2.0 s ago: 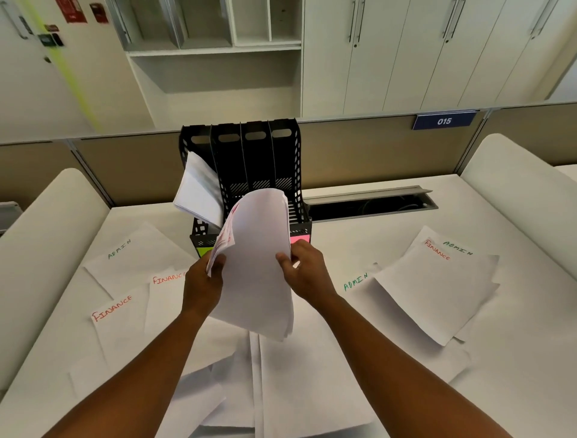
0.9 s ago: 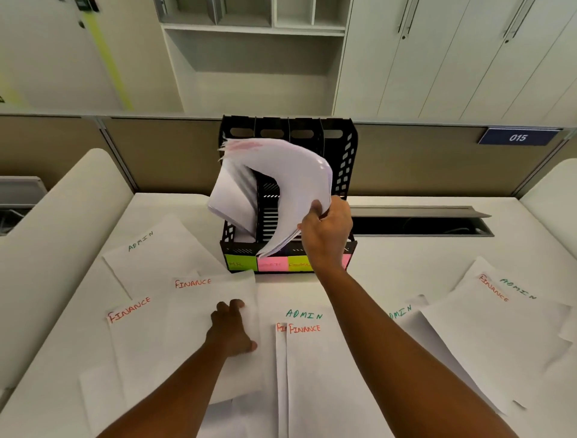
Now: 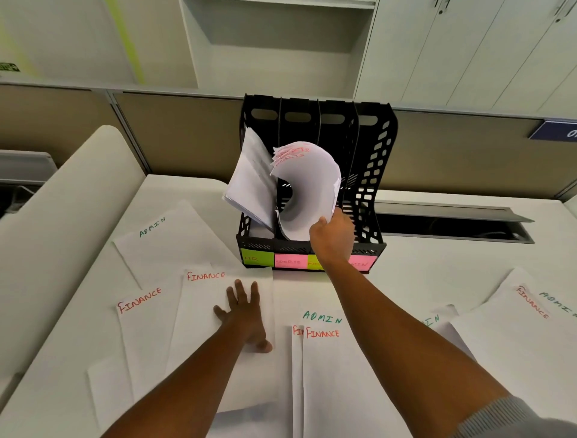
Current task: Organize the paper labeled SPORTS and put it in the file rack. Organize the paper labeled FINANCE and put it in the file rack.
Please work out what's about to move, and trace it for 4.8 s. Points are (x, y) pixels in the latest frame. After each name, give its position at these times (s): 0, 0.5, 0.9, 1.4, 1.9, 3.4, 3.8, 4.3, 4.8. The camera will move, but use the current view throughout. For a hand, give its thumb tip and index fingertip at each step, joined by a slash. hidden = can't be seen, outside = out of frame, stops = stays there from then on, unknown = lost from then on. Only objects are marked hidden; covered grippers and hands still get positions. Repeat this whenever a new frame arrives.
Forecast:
stack of SPORTS papers: (308, 188) (301, 159) (301, 170) (296, 167) (298, 167) (288, 187) stops
FINANCE paper sheet: (225, 332) (225, 332) (225, 332) (225, 332) (225, 332) (225, 332) (228, 336) (240, 338) (236, 339)
left hand: (270, 348)/(252, 284) (270, 349)/(251, 284) (270, 349)/(251, 285) (270, 349)/(252, 285) (270, 349)/(252, 284) (274, 336)/(252, 297) (218, 343)/(173, 332) (201, 358)/(193, 360) (185, 372)/(127, 386)
right hand: (325, 221)/(326, 218) (333, 194)/(334, 188) (328, 204)/(324, 202) (330, 210)/(329, 200) (321, 209)/(317, 204) (314, 256)/(319, 260) (320, 337)/(325, 337) (286, 363)/(294, 352) (287, 366)/(286, 351)

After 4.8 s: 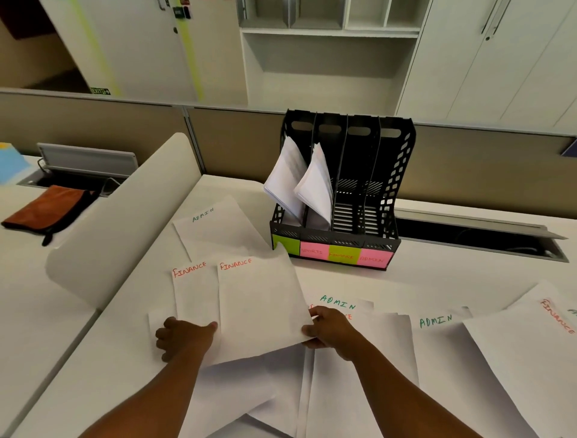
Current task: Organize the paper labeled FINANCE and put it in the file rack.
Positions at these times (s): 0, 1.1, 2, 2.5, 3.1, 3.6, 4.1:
FINANCE paper sheet: (261, 303) (277, 310) (273, 318) (279, 315) (283, 338) hidden hidden
FINANCE paper sheet: (198, 303) (268, 375) (256, 384) (254, 387) hidden hidden hidden
small bunch of FINANCE papers: (359, 379) (359, 379) (366, 342) (375, 318) (342, 359) (342, 343) (350, 350)
left hand: (218, 327)/(174, 330) (250, 322)/(243, 319) (241, 328)/(244, 317) (258, 325)/(262, 315) (314, 344)/(303, 332) (325, 342)/(319, 337) (337, 360)/(329, 348)
right hand: (302, 331)/(303, 320) (319, 324)/(328, 324) (422, 321)/(418, 317) (429, 295)/(416, 294) (397, 339)/(399, 340) (412, 332)/(419, 335) (492, 370)/(497, 366)

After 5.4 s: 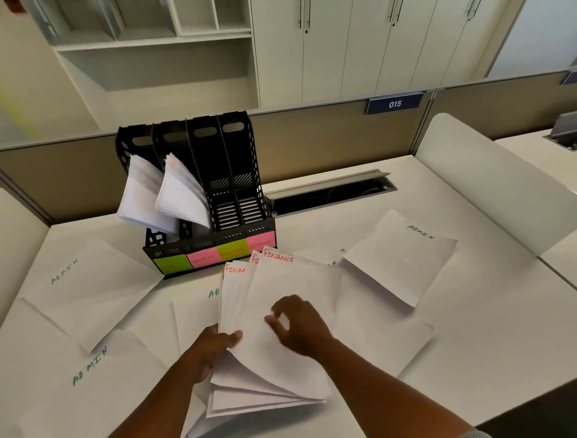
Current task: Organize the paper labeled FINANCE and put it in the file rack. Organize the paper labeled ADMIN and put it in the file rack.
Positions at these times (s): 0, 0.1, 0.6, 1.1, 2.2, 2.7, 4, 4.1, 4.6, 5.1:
FINANCE paper sheet: (284, 321) (279, 321) (263, 309) (247, 287) (223, 273) (226, 269) (230, 170) (223, 161) (225, 173) (213, 186)
left hand: (243, 334)/(239, 331) (237, 336)/(234, 331) (226, 331)/(227, 327) (229, 289)/(220, 290) (217, 280)/(195, 271) (207, 277)/(194, 275) (225, 308)/(202, 283) stops
right hand: (267, 318)/(276, 316) (286, 309)/(295, 299) (296, 288)/(298, 289) (274, 270)/(277, 260) (254, 283)/(255, 268) (258, 257)/(264, 256) (250, 171)/(248, 166) (245, 169)/(245, 166) (240, 190)/(240, 192) (231, 209)/(236, 209)

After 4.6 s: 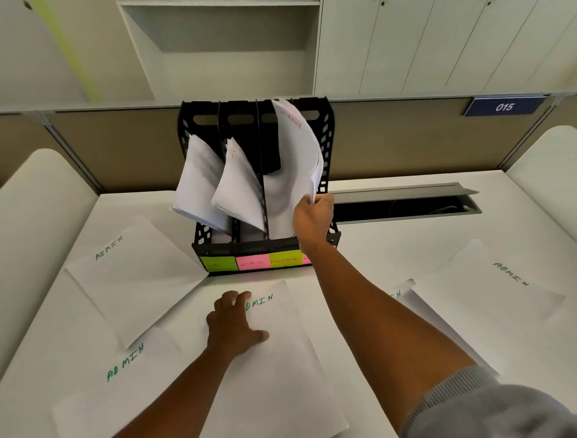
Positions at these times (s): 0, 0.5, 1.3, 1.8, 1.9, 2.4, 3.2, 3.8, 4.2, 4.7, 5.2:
FINANCE paper sheet: (293, 172) (275, 185) (271, 188) stops
ADMIN paper sheet: (133, 278) (133, 278) (134, 269) (127, 279) (130, 289) (179, 367) (180, 400) (230, 388) (266, 378) (289, 367) (296, 364)
ADMIN paper sheet: (131, 388) (131, 388) (131, 388) (131, 388) (131, 388) (131, 388) outside outside outside outside outside
ADMIN paper sheet: (270, 366) (270, 366) (270, 366) (270, 366) (270, 366) (270, 366) (270, 366) (294, 344) hidden hidden hidden
ADMIN paper sheet: (433, 330) (433, 330) (433, 330) (433, 330) (433, 330) (433, 330) (433, 330) (433, 330) (433, 330) (420, 356) (403, 363)
left hand: (270, 331)/(249, 291) (268, 326)/(247, 292) (172, 306)/(161, 296) (150, 316)/(138, 315) (159, 323)/(149, 324) (168, 365)/(182, 383) (153, 398)/(138, 408) (195, 388)/(184, 383) (231, 368)/(222, 361) (253, 362)/(247, 354) (263, 354)/(256, 346)
right hand: (310, 197)/(311, 200) (296, 218)/(302, 219) (262, 321)/(265, 320) (234, 311)/(242, 316) (228, 307)/(237, 313) (232, 332)/(237, 330) (234, 390)/(243, 393) (312, 355)/(312, 343) (323, 360)/(311, 346) (362, 349)/(378, 348) (361, 335)/(362, 334)

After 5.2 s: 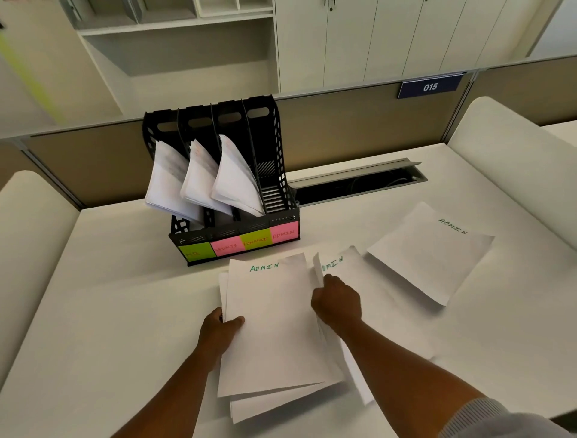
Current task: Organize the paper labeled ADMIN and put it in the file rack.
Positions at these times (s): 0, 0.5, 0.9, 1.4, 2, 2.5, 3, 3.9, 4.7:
ADMIN paper sheet: (371, 316) (291, 327) (298, 329) (311, 322) (308, 324) (298, 350) (292, 377) hidden hidden
ADMIN paper sheet: (431, 251) (431, 251) (431, 251) (432, 250) (433, 255) (319, 265) (307, 291) (280, 284) (266, 261)
left hand: (242, 319)/(237, 315) (251, 298)/(253, 305) (267, 314)/(261, 310) (283, 304)/(277, 300) (279, 305)/(273, 302) (261, 307)/(266, 309) (264, 310)/(262, 310) (257, 290)/(250, 291) (250, 254)/(227, 241)
right hand: (324, 289)/(326, 289) (266, 285)/(272, 295) (346, 271)/(349, 266) (393, 278)/(393, 273) (396, 284)/(399, 270) (309, 306)/(299, 283) (290, 342)/(287, 322) (312, 274)/(315, 265) (290, 255)/(299, 241)

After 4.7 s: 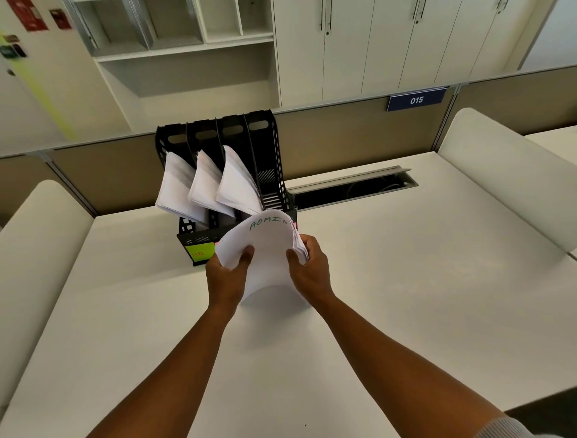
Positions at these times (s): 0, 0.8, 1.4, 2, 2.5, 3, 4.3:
ADMIN paper sheet: (265, 255) (264, 261) (262, 257) (257, 248) (279, 168) (273, 153) (269, 149)
left hand: (250, 247)/(230, 236) (255, 266)/(242, 260) (244, 269)/(238, 267) (238, 259)/(233, 257) (247, 286)/(239, 277) (256, 285)/(239, 267) (261, 288)/(245, 264)
right hand: (286, 246)/(293, 235) (293, 255)/(297, 247) (295, 261)/(296, 258) (295, 241)/(293, 244) (316, 179)/(310, 180) (307, 165)/(302, 161) (289, 173)/(280, 175)

